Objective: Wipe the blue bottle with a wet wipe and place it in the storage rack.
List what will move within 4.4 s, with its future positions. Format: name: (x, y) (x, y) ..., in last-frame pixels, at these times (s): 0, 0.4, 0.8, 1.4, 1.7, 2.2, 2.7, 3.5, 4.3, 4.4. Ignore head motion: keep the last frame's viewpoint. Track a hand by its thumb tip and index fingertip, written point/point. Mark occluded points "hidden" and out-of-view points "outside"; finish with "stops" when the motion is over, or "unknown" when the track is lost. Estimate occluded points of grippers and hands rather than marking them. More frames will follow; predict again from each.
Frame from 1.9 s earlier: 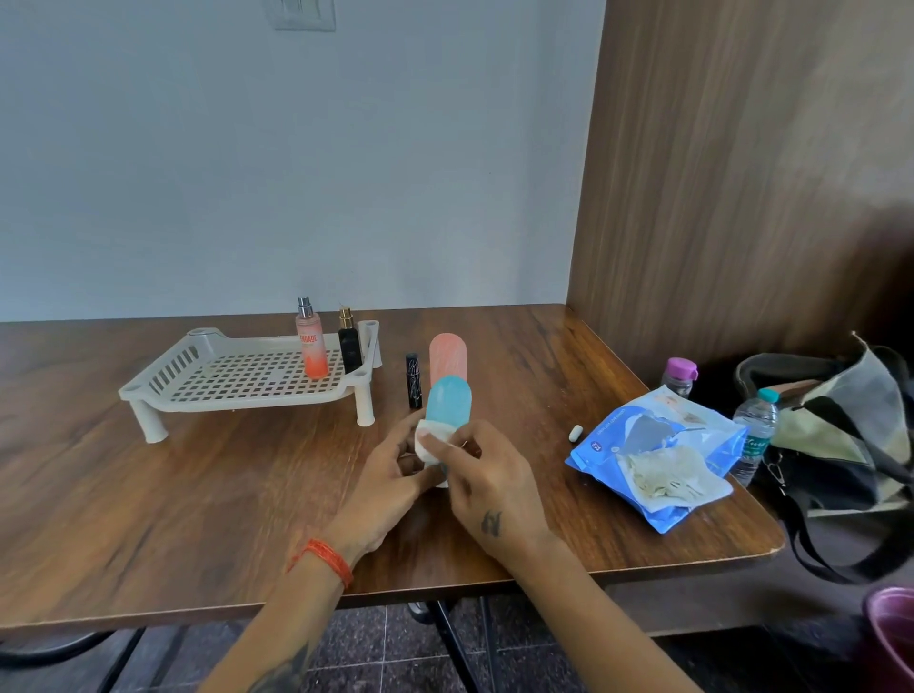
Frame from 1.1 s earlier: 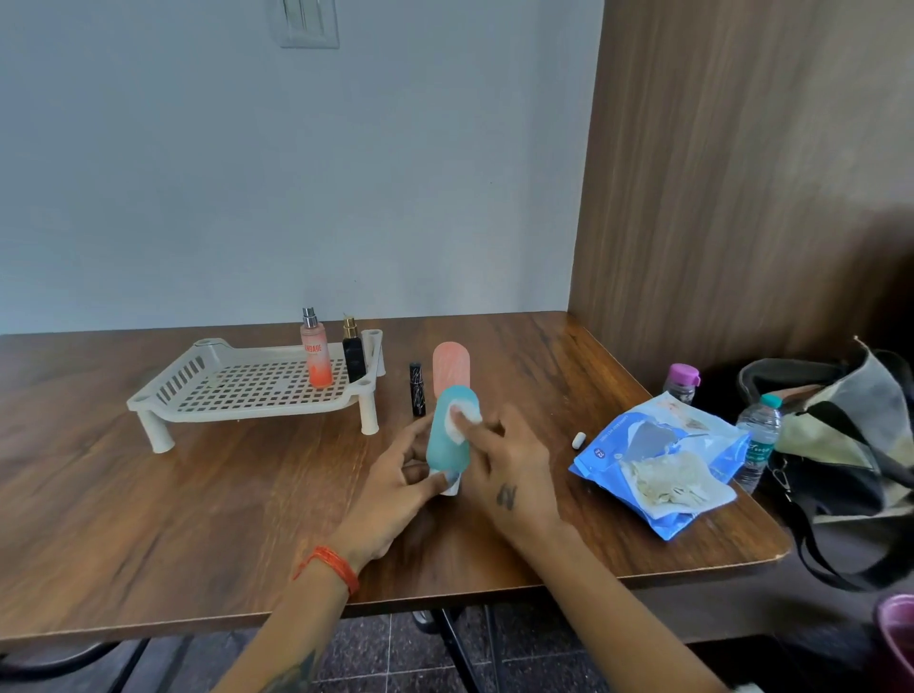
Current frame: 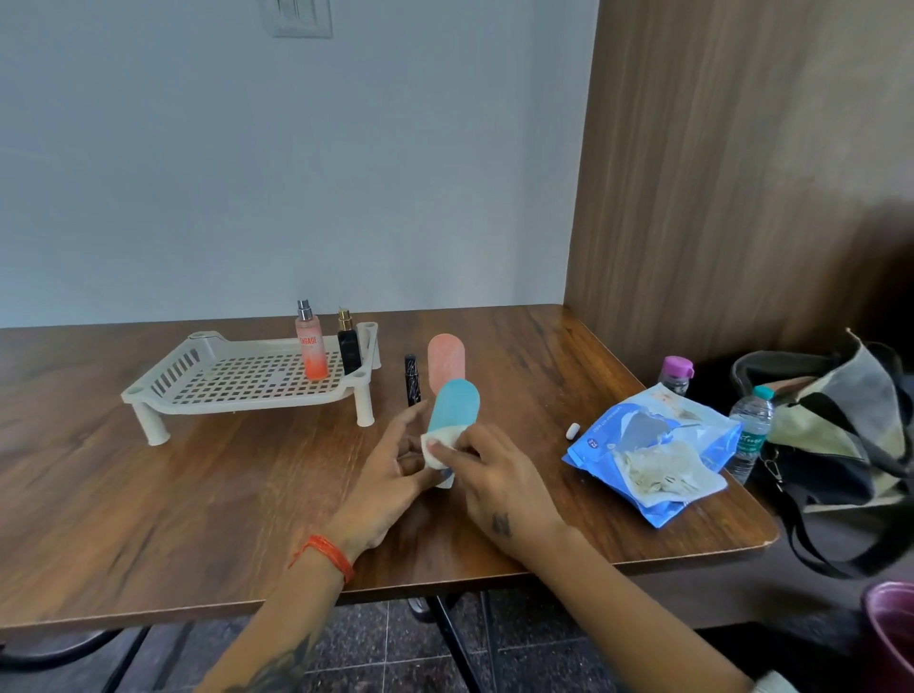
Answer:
white wet wipe: (438, 444) (433, 424) (444, 391) (441, 415) (431, 423) (456, 438) (428, 427) (456, 404) (436, 440) (439, 424)
left hand: (451, 468)/(436, 401) (449, 464)/(436, 403) (451, 463)/(432, 398) (449, 460)/(424, 392) (452, 463)/(432, 392) (454, 459)/(408, 377) stops
right hand: (457, 480)/(433, 446) (447, 474)/(430, 425) (450, 424)/(444, 383) (458, 489)/(440, 432) (457, 494)/(432, 439) (470, 448)/(458, 428) (442, 461)/(426, 437) (460, 422)/(462, 408) (456, 475)/(438, 445) (455, 462)/(443, 425)

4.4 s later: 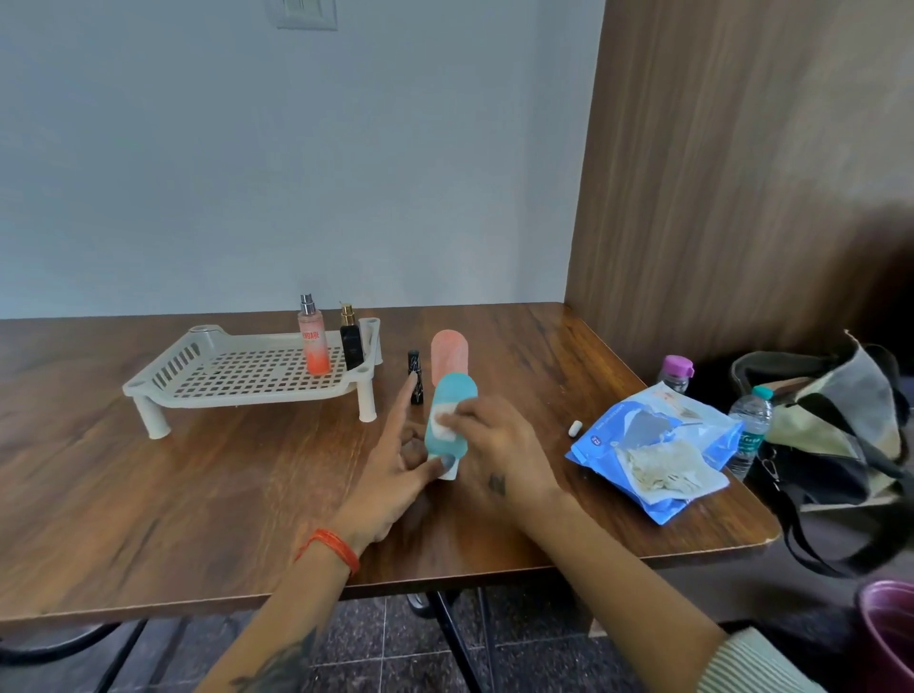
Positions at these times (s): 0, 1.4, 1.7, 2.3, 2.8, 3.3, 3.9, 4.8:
blue squeeze bottle: (450, 421) (447, 421) (443, 417) (435, 407) (432, 394) (435, 401) (438, 412) (287, 303)
white wet wipe: (443, 420) (458, 389) (456, 443) (438, 450) (448, 451) (461, 457) (486, 466) (486, 466)
left hand: (457, 459)/(418, 373) (457, 457)/(414, 375) (450, 453)/(414, 387) (436, 447)/(418, 405) (440, 434)/(401, 368) (445, 444)/(405, 372) (446, 449)/(412, 378) (231, 310)/(253, 304)
right hand: (459, 458)/(447, 422) (468, 399)/(462, 391) (480, 446)/(461, 426) (449, 465)/(435, 464) (436, 457)/(427, 435) (466, 464)/(459, 452) (478, 417)/(479, 407) (292, 277)/(285, 254)

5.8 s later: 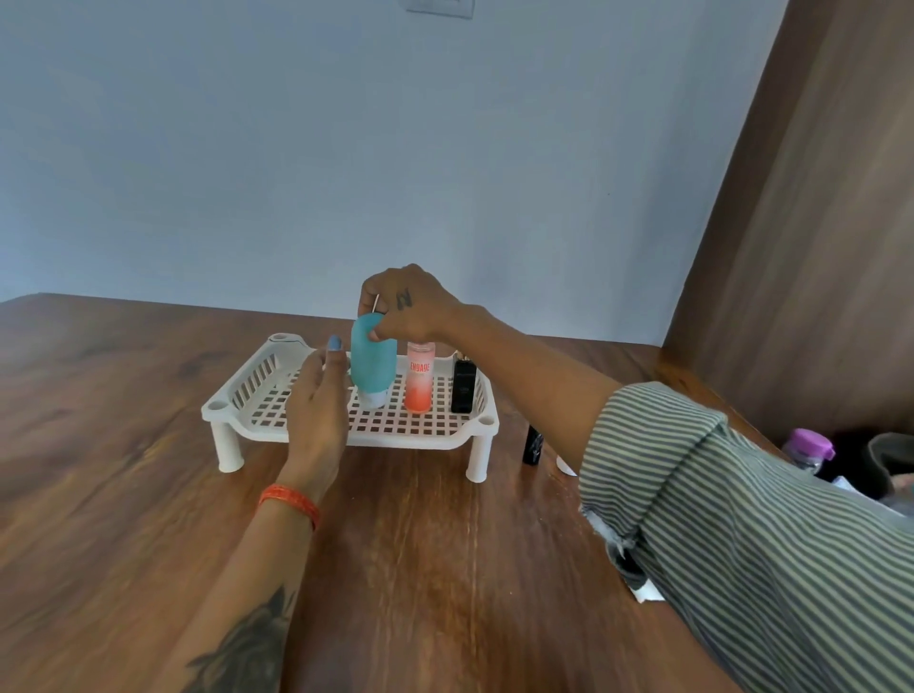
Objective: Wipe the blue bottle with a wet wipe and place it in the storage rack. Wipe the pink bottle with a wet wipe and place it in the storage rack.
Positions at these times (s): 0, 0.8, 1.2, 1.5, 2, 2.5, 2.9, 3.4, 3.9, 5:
pink squeeze bottle: (564, 467) (564, 467) (564, 467) (564, 467) (564, 467) (583, 424) (599, 501) (593, 487) (599, 493) (600, 497)
white wet wipe: (646, 590) (646, 590) (646, 590) (646, 590) (632, 517) (595, 443) (634, 519) (645, 465) (611, 477) (622, 447)
left hand: (335, 337)/(350, 344) (326, 336)/(328, 327) (523, 411)/(520, 367) (598, 487)/(593, 442) (569, 500)/(568, 456) (568, 490)/(567, 449) (570, 476)/(577, 435) (611, 539)/(574, 450) (614, 538)/(587, 458) (616, 547)/(594, 459)
right hand: (372, 336)/(366, 320) (397, 309)/(392, 285) (562, 379)/(562, 354) (616, 482)/(620, 454) (621, 478)/(624, 476) (610, 409)/(597, 397) (618, 477)/(611, 470) (662, 437)/(669, 425) (626, 491)/(614, 463) (627, 460)/(630, 439)

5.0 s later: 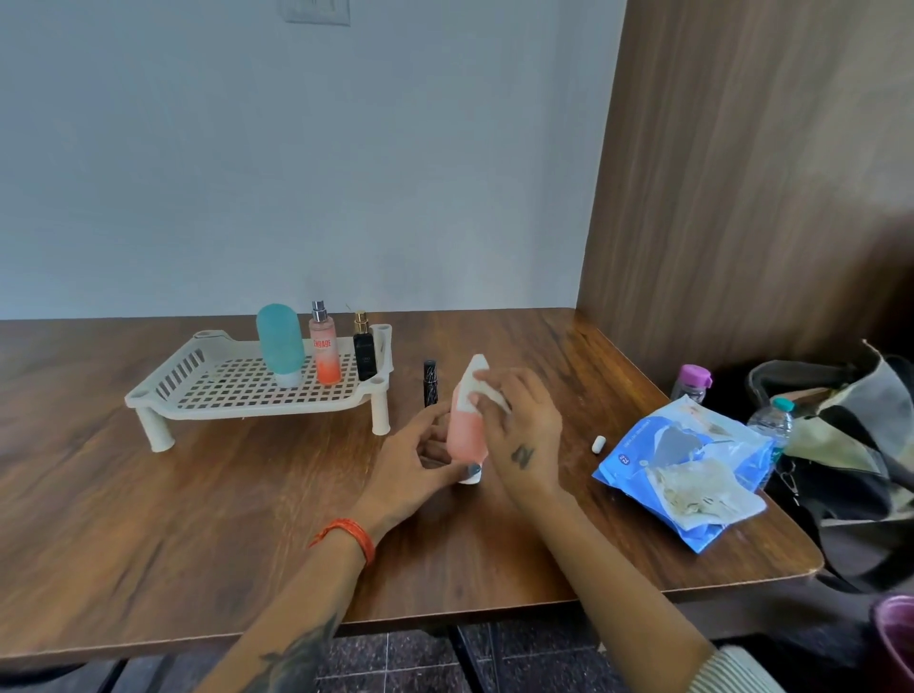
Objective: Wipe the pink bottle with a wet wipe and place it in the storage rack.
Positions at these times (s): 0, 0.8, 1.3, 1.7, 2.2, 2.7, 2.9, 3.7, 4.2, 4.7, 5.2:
white wet wipe: (476, 386) (489, 407) (474, 402) (465, 399) (457, 404) (456, 411) (442, 445) (466, 393) (491, 374) (475, 374) (486, 379)
left hand: (477, 465)/(460, 399) (472, 460)/(449, 391) (471, 461)/(453, 397) (476, 466)/(459, 404) (473, 466)/(451, 393) (474, 467)/(440, 379) (465, 468)/(436, 376) (477, 470)/(441, 379) stops
right hand: (483, 396)/(483, 379) (492, 419)/(496, 404) (478, 425)/(478, 401) (473, 441)/(466, 410) (473, 456)/(457, 421) (474, 465)/(454, 418) (468, 465)/(444, 456) (493, 462)/(463, 410) (493, 415)/(489, 375) (481, 400)/(475, 376) (496, 413)/(487, 383)

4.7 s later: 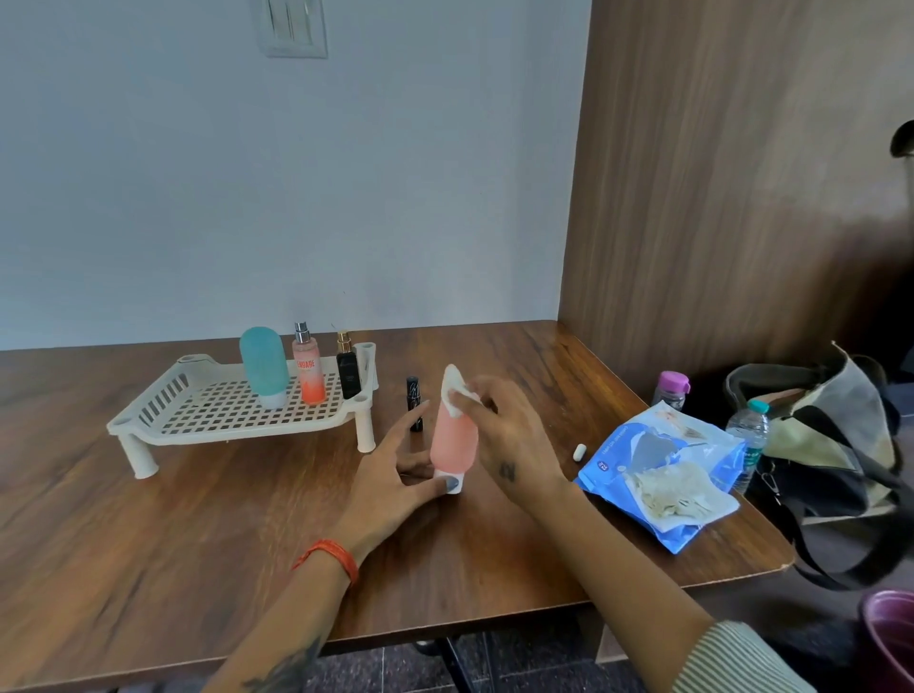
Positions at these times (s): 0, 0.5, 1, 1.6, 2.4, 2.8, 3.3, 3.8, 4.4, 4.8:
pink squeeze bottle: (454, 439) (454, 437) (451, 434) (455, 440) (446, 435) (444, 436) (432, 441) (445, 442) stops
white wet wipe: (454, 389) (465, 393) (473, 418) (487, 431) (455, 480) (475, 436) (452, 443) (446, 436) (441, 446) (449, 437)
left hand: (459, 482)/(428, 400) (456, 481)/(425, 398) (455, 479)/(427, 399) (457, 490)/(430, 401) (453, 477)/(429, 410) (449, 475)/(432, 412) (463, 487)/(427, 405) (448, 491)/(446, 430) (458, 493)/(449, 430) (458, 488)/(439, 410)
right hand: (461, 413)/(455, 390) (477, 426)/(467, 397) (484, 445)/(475, 426) (490, 446)/(485, 423) (480, 479)/(466, 479) (490, 459)/(482, 450) (457, 461)/(460, 454) (468, 449)/(454, 421) (464, 461)/(446, 441) (467, 459)/(451, 432)

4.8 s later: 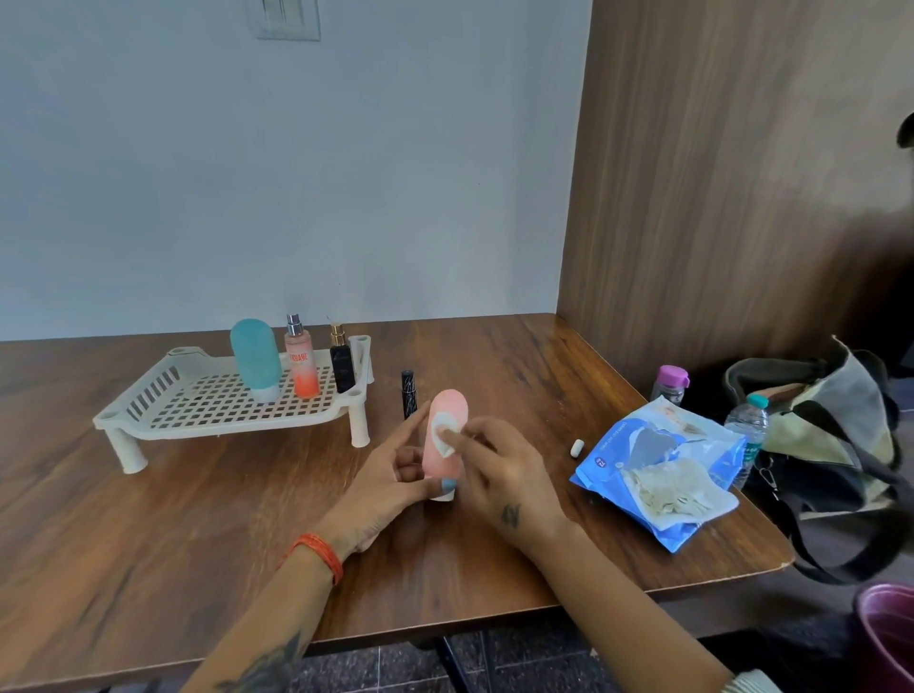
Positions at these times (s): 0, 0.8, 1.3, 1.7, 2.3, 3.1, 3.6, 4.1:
white wet wipe: (444, 433) (438, 422) (439, 437) (427, 451) (439, 422) (429, 435) (459, 400) (454, 406)
right hand: (463, 456)/(446, 428) (447, 470)/(432, 433) (458, 455)/(446, 434) (454, 465)/(431, 450) (457, 462)/(438, 422) (454, 466)/(431, 446) (477, 423)/(465, 389) (464, 435)/(456, 401)

